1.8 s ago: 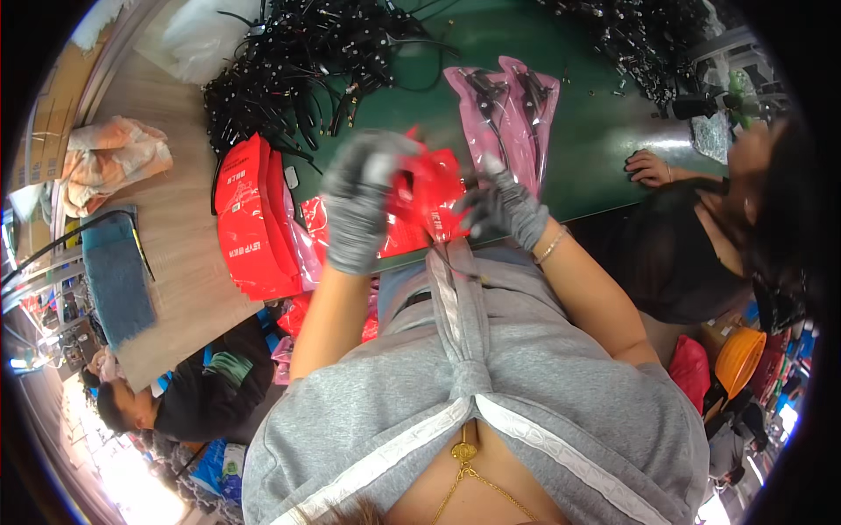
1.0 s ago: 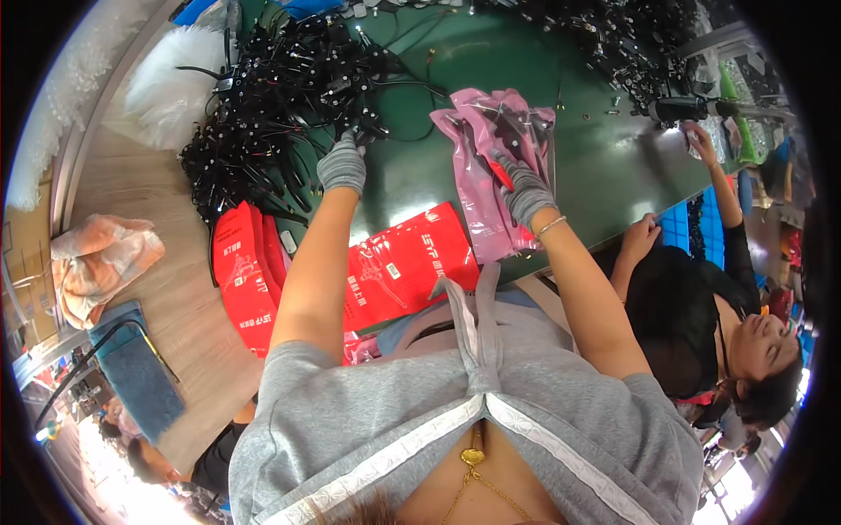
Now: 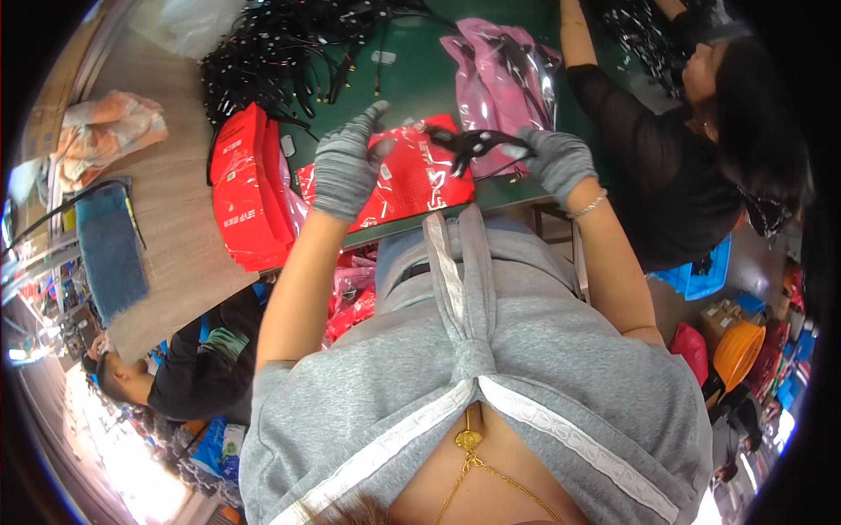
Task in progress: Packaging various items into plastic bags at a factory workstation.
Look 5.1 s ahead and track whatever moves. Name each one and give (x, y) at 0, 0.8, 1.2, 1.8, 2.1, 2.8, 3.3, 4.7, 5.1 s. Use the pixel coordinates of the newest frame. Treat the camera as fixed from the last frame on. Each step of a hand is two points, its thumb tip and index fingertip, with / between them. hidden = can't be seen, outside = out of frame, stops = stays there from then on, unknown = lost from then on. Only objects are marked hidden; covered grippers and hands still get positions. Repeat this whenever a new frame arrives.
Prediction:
black brake lever with cable: (476, 144) (500, 170) (485, 167) hidden hidden hidden hidden hidden hidden
red and pink plastic bag: (401, 177) (377, 174) (377, 177) (388, 173) (415, 160) (506, 92) (477, 90) stops
black brake lever with cable: hidden hidden hidden hidden hidden hidden (380, 78) (490, 173) (479, 170)
red and pink plastic bag: hidden hidden hidden hidden hidden (401, 176) (401, 176) (373, 175) (373, 177)
left hand: (391, 143)/(386, 116) (442, 166)/(435, 160) (444, 170)/(441, 160) (467, 167)/(470, 155) (391, 123)/(400, 121) (361, 80)/(346, 73) (365, 123)/(361, 123) (438, 166)/(434, 158) (439, 167)/(437, 154)
right hand: (517, 157)/(515, 139) (527, 187)/(531, 189) (512, 186)/(517, 187) (496, 186)/(499, 178) (498, 155)/(490, 125) (497, 126)/(504, 90) (500, 121)/(501, 83) (527, 195)/(516, 181) (515, 191)/(504, 178)

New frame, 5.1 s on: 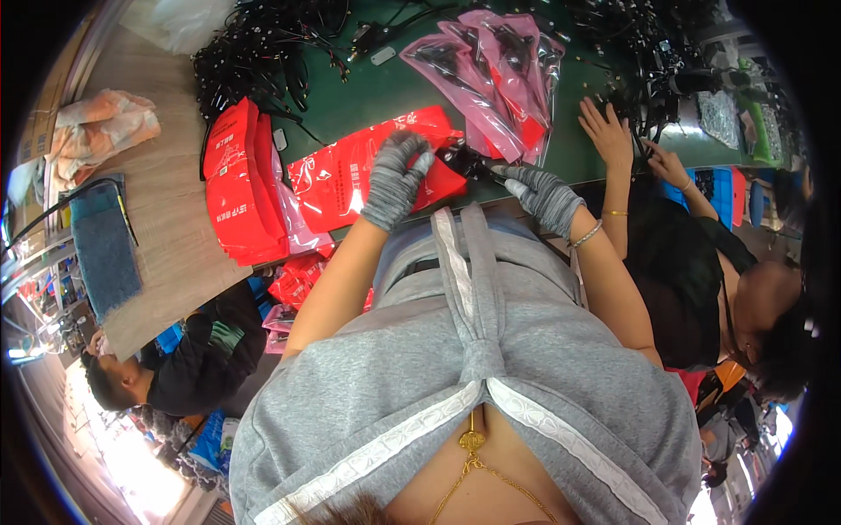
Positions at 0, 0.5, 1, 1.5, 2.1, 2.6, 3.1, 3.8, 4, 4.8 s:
black brake lever with cable: (470, 163) (486, 177) hidden hidden hidden hidden hidden hidden hidden hidden
red and pink plastic bag: (361, 171) (392, 162) (436, 100) (481, 73) (489, 72) stops
black brake lever with cable: hidden hidden hidden (375, 46) (378, 98) (394, 114) (441, 159) (505, 140) (492, 147) (475, 145)
red and pink plastic bag: hidden hidden (398, 175) (398, 175) (398, 175) (398, 175) (398, 175) (398, 175) (398, 175) (359, 174)
left hand: (429, 160)/(427, 147) (469, 174)/(473, 164) (510, 192)/(512, 181) (369, 58)/(361, 35) (360, 123)/(368, 93) (377, 135)/(374, 107) (414, 178)/(424, 132) (440, 158)/(428, 147) (443, 157)/(426, 141) (425, 153)/(423, 146)
right hand: (507, 184)/(496, 171) (481, 189)/(483, 174) (466, 103)/(435, 110) (489, 127)/(485, 89) (406, 151)/(418, 63) (491, 144)/(484, 132) (504, 189)/(508, 163) (565, 177)/(574, 168) (549, 180)/(558, 170) (533, 182)/(538, 174)

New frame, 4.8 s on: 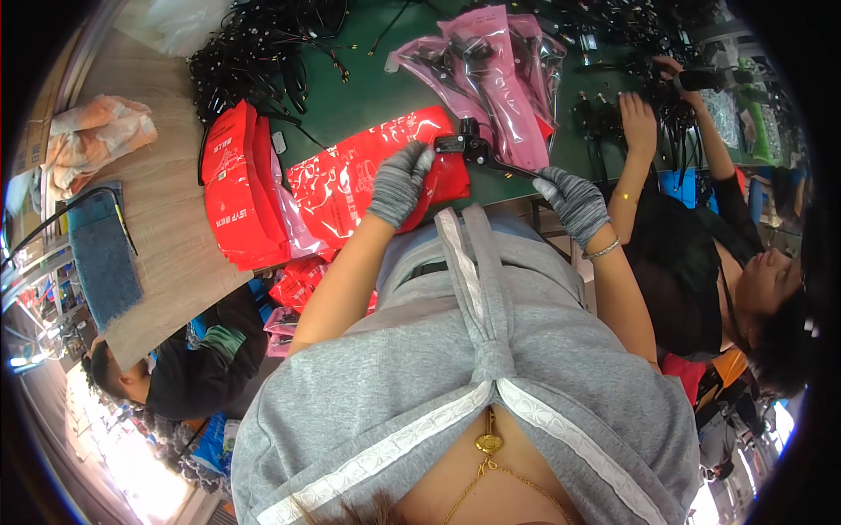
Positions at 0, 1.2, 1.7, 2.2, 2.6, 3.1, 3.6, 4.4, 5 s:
black brake lever with cable: (478, 147) (475, 178) hidden hidden hidden hidden hidden hidden hidden
red and pink plastic bag: (361, 177) (367, 172) (447, 119) (507, 61) (501, 65) stops
black brake lever with cable: hidden hidden hidden hidden hidden (400, 21) (480, 53) (547, 125) (516, 158)
left hand: (427, 155)/(425, 148) (439, 155)/(442, 145) (417, 119)/(417, 103) (421, 66)/(419, 61) (425, 10)/(420, 17) (381, 81)/(385, 107) (445, 130)/(452, 161) (449, 179)/(431, 154) (447, 153)/(437, 143)
right hand: (536, 185)/(542, 177) (520, 205)/(520, 180) (520, 117)/(491, 123) (505, 107)/(508, 70) (498, 112)/(501, 82) (491, 98)/(519, 55) (451, 82)/(426, 67) (556, 155)/(546, 153) (542, 168)/(536, 192)

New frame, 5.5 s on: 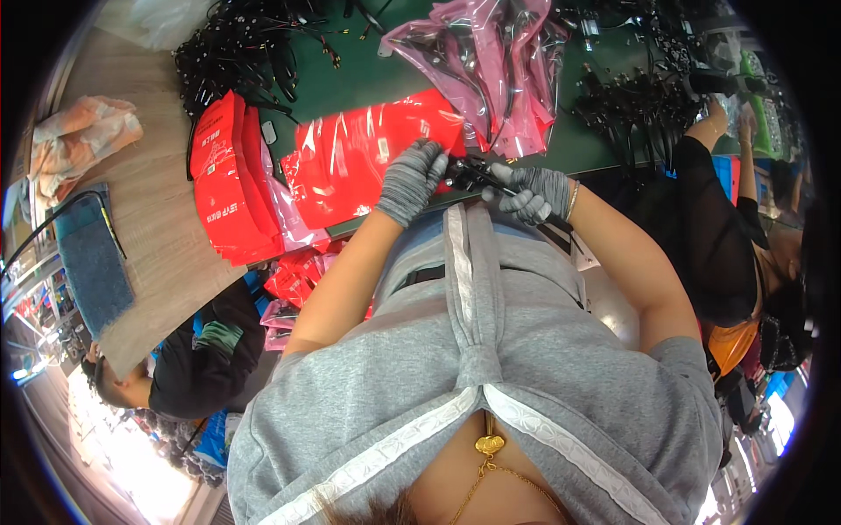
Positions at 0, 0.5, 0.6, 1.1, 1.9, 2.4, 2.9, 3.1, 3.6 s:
red and pink plastic bag: (374, 147) (380, 130) (384, 132) (392, 140) (500, 39) (505, 65) stops
red printed plastic bag: hidden hidden hidden hidden (442, 23) (425, 54) (428, 62) stops
black brake lever with cable: hidden hidden hidden hidden hidden hidden outside outside (585, 37)
left hand: (442, 159)/(438, 147) (439, 157)/(433, 147) (441, 158)/(437, 148) (465, 151)/(466, 136) outside (479, 127)/(478, 107) (409, 106)/(413, 104) (391, 109)/(390, 107) (379, 145)/(378, 139)
right hand: (497, 169)/(498, 198) (495, 170)/(490, 157) (496, 171)/(490, 164) (478, 171)/(476, 139) (485, 45)/(531, 16) (541, 3)/outside outside (582, 1)/(563, 14) (594, 53)/(576, 54)

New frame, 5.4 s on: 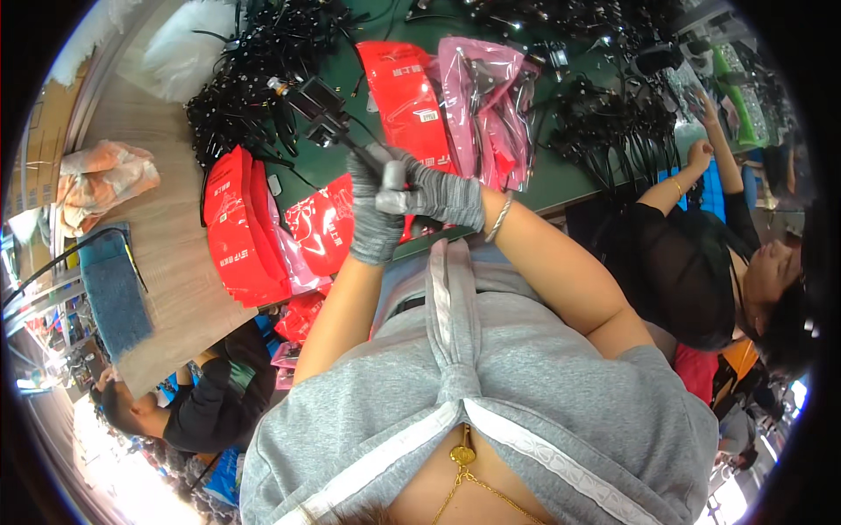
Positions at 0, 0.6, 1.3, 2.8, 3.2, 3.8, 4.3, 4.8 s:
black brake lever with cable: (328, 121) (517, 143) (456, 212) hidden hidden hidden hidden hidden
red and pink plastic bag: (328, 223) (328, 223) (345, 221) (374, 112) (469, 89) (458, 70) stops
black brake lever with cable: hidden hidden hidden hidden hidden (265, 137) (386, 142) (430, 98)
left hand: (372, 163)/(379, 151) (440, 203)/(417, 184) (407, 221)/(401, 211) (463, 212)/(466, 194) (299, 136)/(281, 137) (277, 186)/(288, 196) (352, 264)/(362, 263) (436, 217)/(425, 205)
right hand: (378, 210)/(371, 151) (534, 200)/(537, 198) (515, 230)/(511, 234) (433, 163)/(408, 140) (469, 138)/(464, 97) (425, 132)/(426, 80) (459, 33)/(382, 4) (453, 160)/(458, 142)

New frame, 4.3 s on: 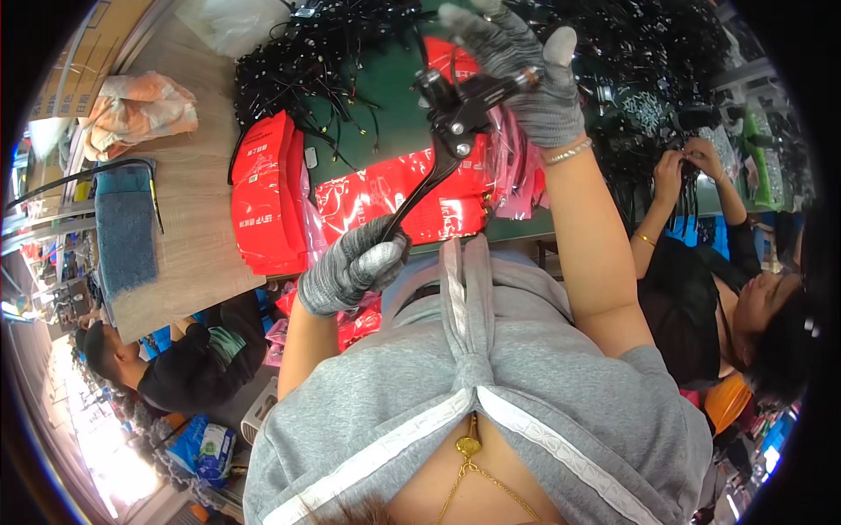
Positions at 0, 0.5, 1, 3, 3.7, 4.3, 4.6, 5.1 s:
black brake lever with cable: (451, 131) (487, 103) (517, 205) hidden hidden hidden hidden hidden
red and pink plastic bag: (388, 199) (388, 199) (385, 205) (453, 108) (488, 104) (483, 122) stops
black brake lever with cable: hidden hidden hidden hidden (339, 106) (438, 107) (527, 99) (528, 194)
left hand: (395, 243)/(402, 245) (467, 218)/(457, 205) (462, 195)/(453, 184) (457, 161)/(467, 150) (352, 126)/(356, 132) (425, 190)/(420, 177) (463, 206)/(450, 194) (458, 201)/(447, 188)
right hand: (542, 48)/(473, 3) (499, 164)/(504, 149) (558, 238)/(558, 227) (472, 155)/(461, 120) (490, 138)/(496, 107) (408, 192)/(394, 173) (523, 150)/(530, 140) (548, 236)/(552, 216)

